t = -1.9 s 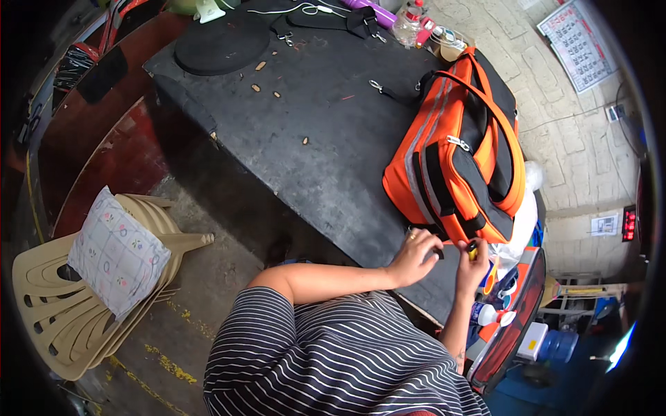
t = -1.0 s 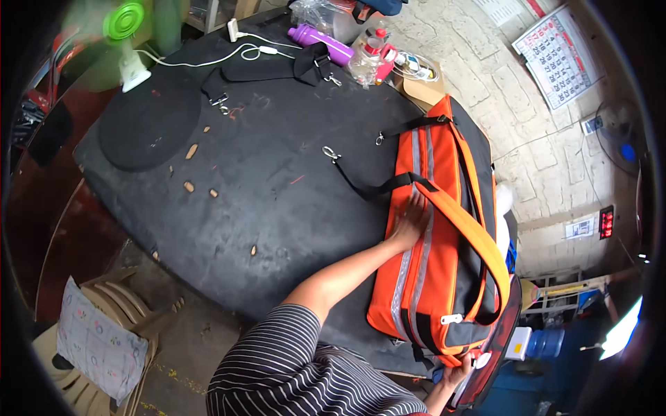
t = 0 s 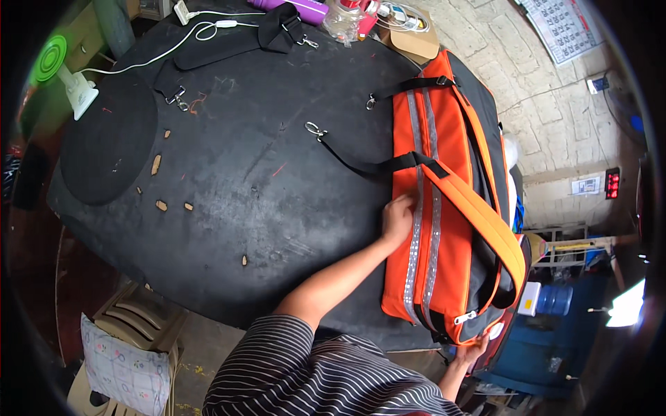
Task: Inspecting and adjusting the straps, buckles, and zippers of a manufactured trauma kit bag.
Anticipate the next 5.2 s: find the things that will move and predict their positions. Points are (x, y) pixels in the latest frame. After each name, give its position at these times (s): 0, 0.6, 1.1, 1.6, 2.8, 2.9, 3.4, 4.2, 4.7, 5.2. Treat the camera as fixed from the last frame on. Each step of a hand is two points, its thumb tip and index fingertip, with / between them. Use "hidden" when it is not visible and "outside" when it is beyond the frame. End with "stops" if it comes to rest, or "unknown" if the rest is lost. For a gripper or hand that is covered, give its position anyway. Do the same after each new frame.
orange and black trauma kit bag: (453, 203) (447, 219) (447, 219) (447, 219) (445, 200) (443, 196) (438, 194) (440, 179) (443, 174) (445, 199)
white and teal toothbrush: hidden hidden hidden hidden (554, 226) (529, 175) (416, 110) (414, 128) (410, 137) (524, 139)
left hand: (403, 206)/(414, 195) (385, 265)/(387, 252) (342, 278)/(346, 269) (392, 308)/(393, 269) (429, 328)/(439, 273) (428, 331)/(452, 288) (426, 322)/(459, 302) (425, 320)/(457, 302) (422, 319)/(454, 300) (413, 319)/(423, 271)
right hand: (486, 334)/(485, 324) (436, 328)/(447, 325) (442, 301)/(448, 304) (448, 294)/(450, 292) (558, 268)/(559, 253) (549, 215)/(547, 198) (420, 125)/(425, 128) (396, 160)/(396, 160) (389, 155)/(389, 153) (525, 159)/(527, 159)

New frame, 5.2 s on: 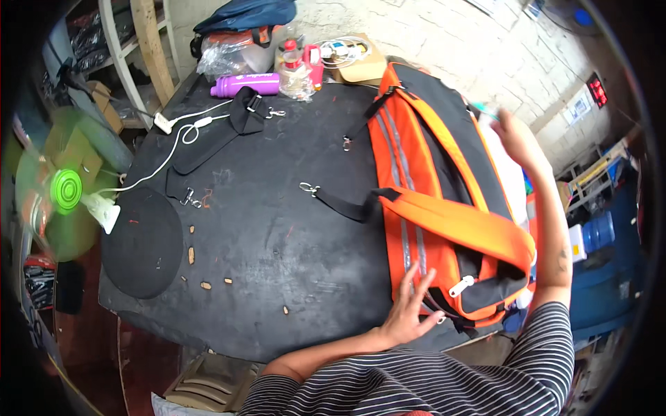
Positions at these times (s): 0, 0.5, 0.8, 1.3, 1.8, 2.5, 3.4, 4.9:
orange and black trauma kit bag: (442, 198) (441, 203) (394, 211) (353, 208) (363, 201) (407, 245) (497, 236) (437, 276)
white and teal toothbrush: (485, 110) (484, 190) (473, 254) (441, 160) (437, 225) (478, 256) (482, 276) (482, 276)
teal thread snips: hidden hidden (494, 294) (494, 294) (494, 294) (494, 294) (486, 286) (475, 269)
left hand: (442, 313)/(431, 270) (434, 299)/(413, 264) (182, 233)/(216, 204) (301, 87)/(296, 72) (376, 116)/(373, 108) (478, 167)/(464, 158) (542, 146)/(526, 184) (449, 240)/(443, 237)
right hand: (491, 129)/(494, 127) (505, 245)/(499, 241) (478, 294)/(459, 294) (466, 191)/(462, 180) (470, 234)/(470, 230) (492, 282)/(493, 270) (479, 304)/(487, 296) (471, 277)/(471, 267)

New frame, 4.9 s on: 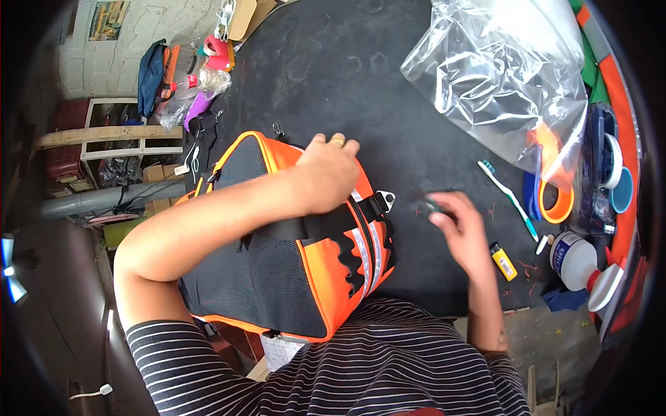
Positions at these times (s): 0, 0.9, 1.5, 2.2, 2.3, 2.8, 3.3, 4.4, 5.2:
orange and black trauma kit bag: (291, 244) (290, 242) (289, 242) (294, 239) (294, 240) (294, 241) (299, 245) (238, 260) (228, 264)
yellow lighter: (503, 261) (503, 261) (503, 261) (503, 261) (503, 261) (503, 261) (503, 261) (409, 165) (345, 189)
teal thread snips: (435, 207) (369, 192) (370, 190) (360, 165) (359, 165) (362, 174) (447, 195) (413, 257) (413, 257)
left hand: (332, 180)/(331, 175) (334, 171)/(334, 170) (329, 176)/(329, 174) (291, 155)/(296, 128) (289, 152)/(300, 121) (287, 149)/(297, 118) (272, 256)/(267, 202) (343, 101)/(333, 81) (267, 108)/(321, 119)
right hand: (435, 218)/(434, 200) (374, 200)/(366, 187) (375, 197)/(366, 184) (363, 161)/(365, 156) (362, 163)/(365, 157) (366, 165)/(370, 163) (455, 213)/(464, 196) (417, 162)/(413, 148) (334, 168)/(350, 162)

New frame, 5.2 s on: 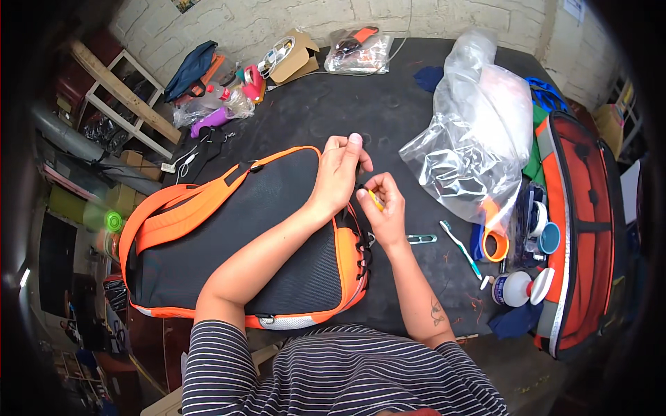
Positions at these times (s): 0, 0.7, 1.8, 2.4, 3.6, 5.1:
orange and black trauma kit bag: (250, 237) (249, 235) (243, 238) (241, 238) (236, 242) (250, 232)
yellow lighter: (374, 199) (369, 203) (370, 188) (369, 190) (367, 192) (394, 184)
left hand: (355, 132)/(368, 156) (338, 130)/(358, 155) (315, 133)/(360, 138) (315, 136)/(362, 139) (318, 136)/(360, 139) (325, 124)/(381, 142)
right hand: (360, 190)/(370, 190) (357, 198)/(364, 196) (357, 182)/(365, 179) (355, 187)/(367, 183) (358, 186)/(364, 186) (383, 185)/(390, 185)

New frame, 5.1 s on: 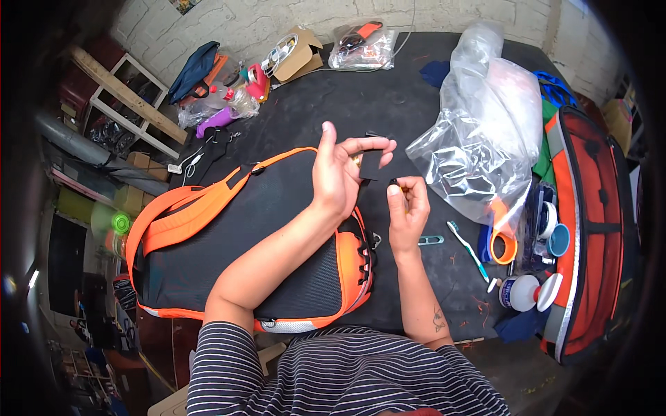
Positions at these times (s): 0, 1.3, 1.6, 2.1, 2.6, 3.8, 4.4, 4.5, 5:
orange and black trauma kit bag: (250, 237) (243, 242) (237, 246) (235, 251) (234, 255) (297, 247) stops
yellow lighter: (396, 187) (386, 212) (381, 193) (370, 191) (373, 190) (384, 231) (382, 226) stops
left hand: (324, 126)/(384, 142) (340, 153)/(372, 158) (326, 153)/(355, 145) (329, 153)/(355, 145) (329, 153)/(353, 148) (373, 215)/(377, 202) (362, 226)/(361, 215) (365, 226)/(362, 214) (363, 231)/(360, 214)
right hand: (386, 186)/(394, 186) (394, 200)/(375, 184) (364, 186)/(374, 176) (356, 185)/(366, 181) (361, 183)/(367, 182) (371, 249)/(366, 232) (369, 232)/(374, 226) stops

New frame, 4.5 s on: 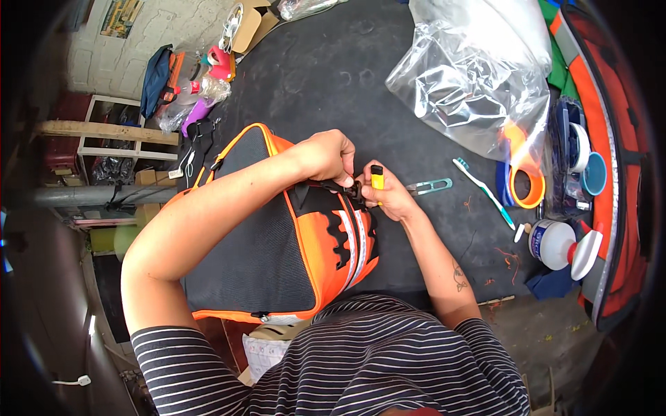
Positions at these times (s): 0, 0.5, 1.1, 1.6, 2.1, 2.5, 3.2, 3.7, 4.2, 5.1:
orange and black trauma kit bag: (276, 229) (281, 230) (284, 234) (270, 223) (270, 218) (265, 214) (256, 204) (239, 244) (241, 238) (202, 215)
yellow lighter: (377, 178) (380, 178) (413, 186) (394, 202) (375, 218) (385, 209) (386, 217) (329, 162) (287, 147) (404, 173)
left hand: (349, 187)/(344, 174) (350, 193)/(344, 173) (326, 169)/(325, 162) (275, 149)/(282, 125) (279, 135)/(285, 114) (260, 119)/(269, 100) (225, 120)/(240, 93) (187, 315)/(193, 194) (193, 297)/(206, 178) (111, 104)/(135, 82)
right hand: (361, 189)/(368, 178) (361, 191)/(370, 179) (398, 189)/(400, 191) (367, 209)/(373, 206) (364, 221)/(373, 213) (370, 210)/(381, 207) (372, 212)/(381, 208) (316, 164)/(321, 160) (279, 155)/(286, 143) (394, 173)/(402, 160)

